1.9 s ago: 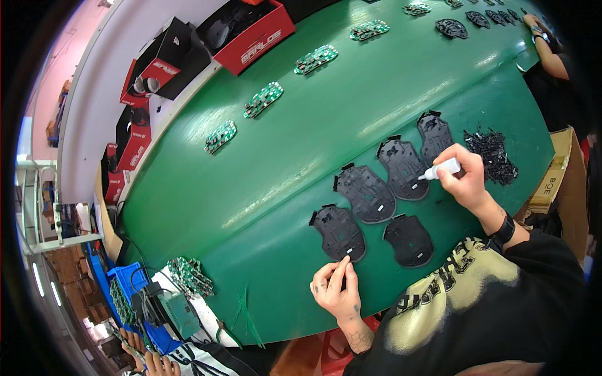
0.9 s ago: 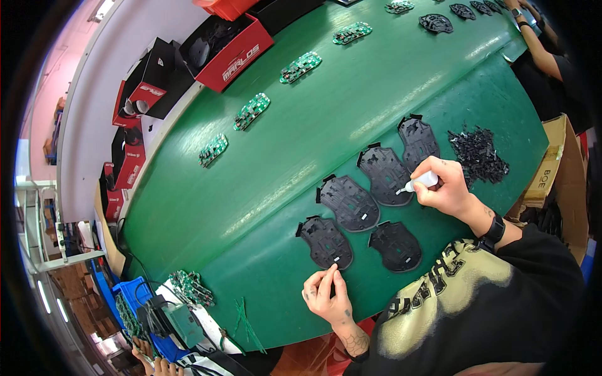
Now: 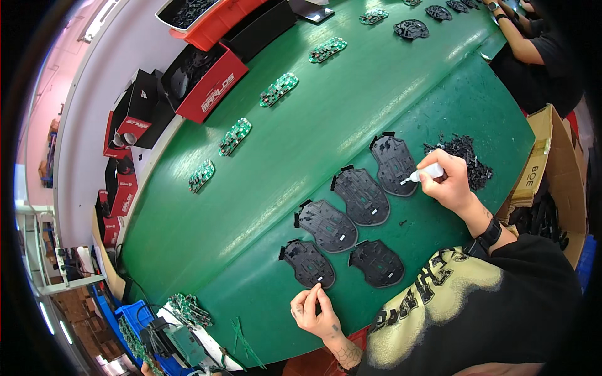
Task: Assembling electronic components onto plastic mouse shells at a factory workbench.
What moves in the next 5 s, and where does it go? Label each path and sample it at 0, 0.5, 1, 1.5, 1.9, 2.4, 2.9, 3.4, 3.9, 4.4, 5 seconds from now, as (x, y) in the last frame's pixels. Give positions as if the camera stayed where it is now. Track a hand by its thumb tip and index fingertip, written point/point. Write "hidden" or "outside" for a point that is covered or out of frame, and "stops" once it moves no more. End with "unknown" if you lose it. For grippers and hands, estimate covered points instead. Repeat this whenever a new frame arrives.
small white glue bottle: (426, 173) (428, 183) (417, 239) (410, 248) (410, 245) (372, 276) (270, 310) (274, 307) stops
black plastic mouse shell: (361, 196) (361, 196) (361, 196) (361, 196) (361, 196) (361, 196) (361, 196) (361, 196) (355, 186) (251, 59) hidden
left hand: (318, 291)/(316, 285) (316, 291)/(312, 284) (385, 281)/(382, 270) (386, 279)/(382, 270) (385, 278)/(381, 269) (377, 284)/(359, 271) (155, 219)/(157, 214) (192, 263)/(195, 247) (237, 360)/(240, 351) (294, 336)/(283, 331) (312, 324)/(298, 321)
right hand: (421, 174)/(423, 169) (425, 185)/(425, 179) (414, 253)/(411, 244) (408, 268)/(402, 258) (407, 264)/(402, 255) (383, 286)/(368, 273) (418, 191)/(410, 183) (374, 183)/(362, 169) (349, 174)/(332, 163) (263, 43)/(277, 41) (234, 24)/(257, 31)

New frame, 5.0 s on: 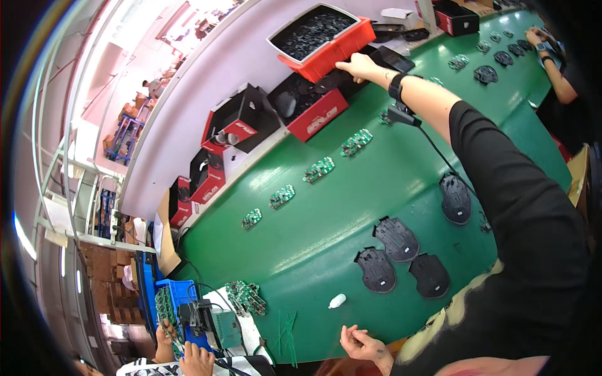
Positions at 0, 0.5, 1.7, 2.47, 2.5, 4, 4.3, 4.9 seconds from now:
black plastic mouse shell: (376, 270) (376, 270) (429, 255) (451, 223) (453, 222) (465, 175) (466, 106) (485, 103)
left hand: (357, 331)/(345, 326) (364, 263)/(347, 245) (420, 263)/(404, 245) (444, 233)/(428, 216) (446, 232)/(429, 215) (440, 227)/(420, 204) (413, 274)/(405, 258) (410, 278)/(397, 268)
right hand: (335, 65)/(352, 74) (481, 144)/(474, 137) (481, 200)/(478, 193) (477, 199)/(478, 191) (477, 201)/(479, 193) (455, 168)/(448, 163) (462, 99)/(464, 93) (485, 233)/(485, 221)

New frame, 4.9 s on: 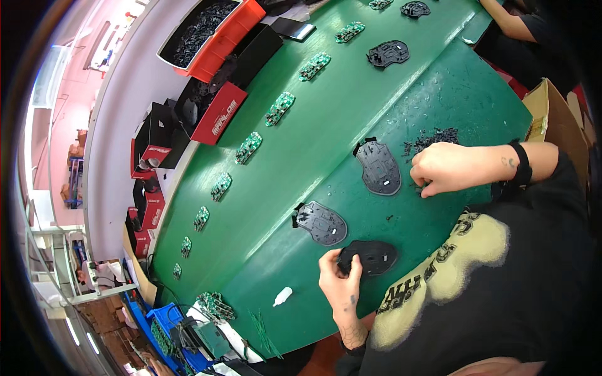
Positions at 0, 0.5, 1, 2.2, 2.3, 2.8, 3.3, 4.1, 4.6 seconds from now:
black plastic mouse shell: (321, 223) (321, 223) (321, 223) (321, 224) (322, 227) (333, 247) (351, 244) (372, 204) (378, 181)
black plastic mouse shell: (369, 258) (372, 252) (380, 228) (348, 93) (346, 92) (354, 83) stops
left hand: (355, 256)/(338, 249) (361, 252)/(346, 239) (371, 234)/(349, 212) (308, 221)/(289, 212) (307, 224)/(291, 217) (320, 251)/(299, 240) (339, 247)/(325, 232) (363, 208)/(345, 194) (374, 188)/(356, 173)
right hand: (429, 197)/(427, 183) (421, 199)/(420, 191) (412, 189)/(399, 184) (345, 83)/(340, 78) (343, 83)/(340, 77) (429, 186)/(428, 180) (427, 184)/(422, 177) (414, 154)/(410, 149) (386, 168)/(384, 164)

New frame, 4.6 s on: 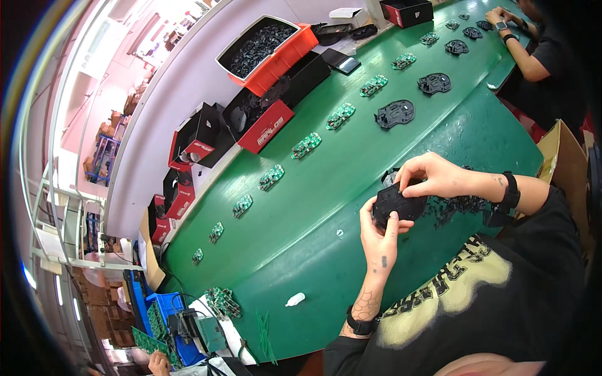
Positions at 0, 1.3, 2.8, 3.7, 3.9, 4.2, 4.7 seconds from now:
black plastic mouse shell: (399, 204) (363, 135) stops
black plastic mouse shell: (389, 177) (381, 222) (339, 174) (323, 163) stops
left hand: (394, 211)/(380, 197) (369, 216)/(356, 200) (332, 221)/(314, 209) (379, 219)/(364, 197) (426, 228)/(401, 198) (442, 198)/(415, 172) (413, 194)/(387, 171)
right hand: (406, 195)/(405, 191) (395, 157)/(394, 154) (338, 165)/(329, 159) (374, 142)/(373, 133) (458, 123)/(456, 96) (458, 150)/(449, 119) (460, 142)/(453, 117)

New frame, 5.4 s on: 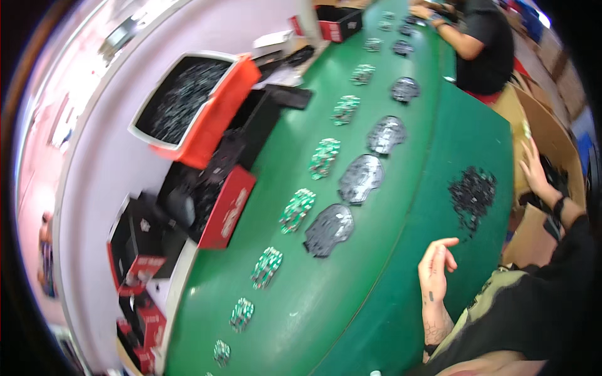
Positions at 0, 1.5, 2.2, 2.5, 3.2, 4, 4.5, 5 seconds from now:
black oblong plastic case: hidden hidden (313, 69) (403, 94) (470, 152) (518, 135) stops
left hand: (439, 245)/(453, 239) (352, 124)/(334, 115) (316, 79)/(308, 75) (406, 106)/(404, 98) (480, 161)/(464, 159) unknown
right hand: (523, 163)/(525, 143) (504, 168)/(513, 151) (521, 177)/(523, 157) (518, 175)/(524, 152) (509, 48)/(500, 40) unknown

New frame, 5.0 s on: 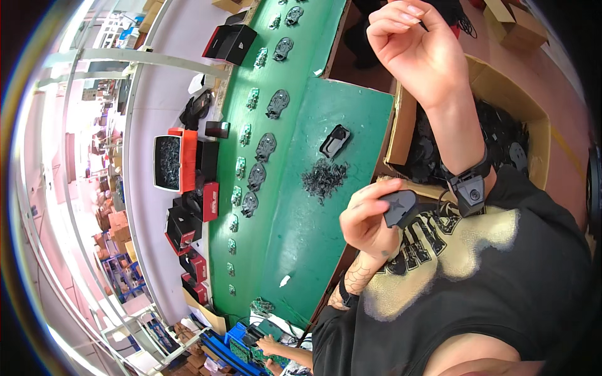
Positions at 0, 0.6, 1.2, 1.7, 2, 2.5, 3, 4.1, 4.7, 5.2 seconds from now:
black oblong plastic case: (335, 141) (335, 141) (335, 141) (335, 141) (335, 141) (335, 141) (335, 141) (335, 141) (330, 150) (297, 177)
small black battery module: (399, 208) (398, 188) (401, 163) (397, 161) (384, 156) (375, 166) hidden hidden hidden hidden
left hand: (401, 202)/(374, 202) (388, 188)/(394, 158) (408, 171)/(391, 118) (412, 161)/(391, 120) (407, 152)/(389, 134) (388, 158)/(385, 154) (392, 170)/(385, 166) (248, 198)/(250, 192) (238, 201)/(236, 200) (176, 188)/(179, 180)
right hand: outside (445, 1)/outside outside outside outside (300, 20)/(285, 23) (269, 49)/(258, 54) (340, 122)/(338, 114) (333, 135)/(327, 132) (297, 248)/(276, 248)

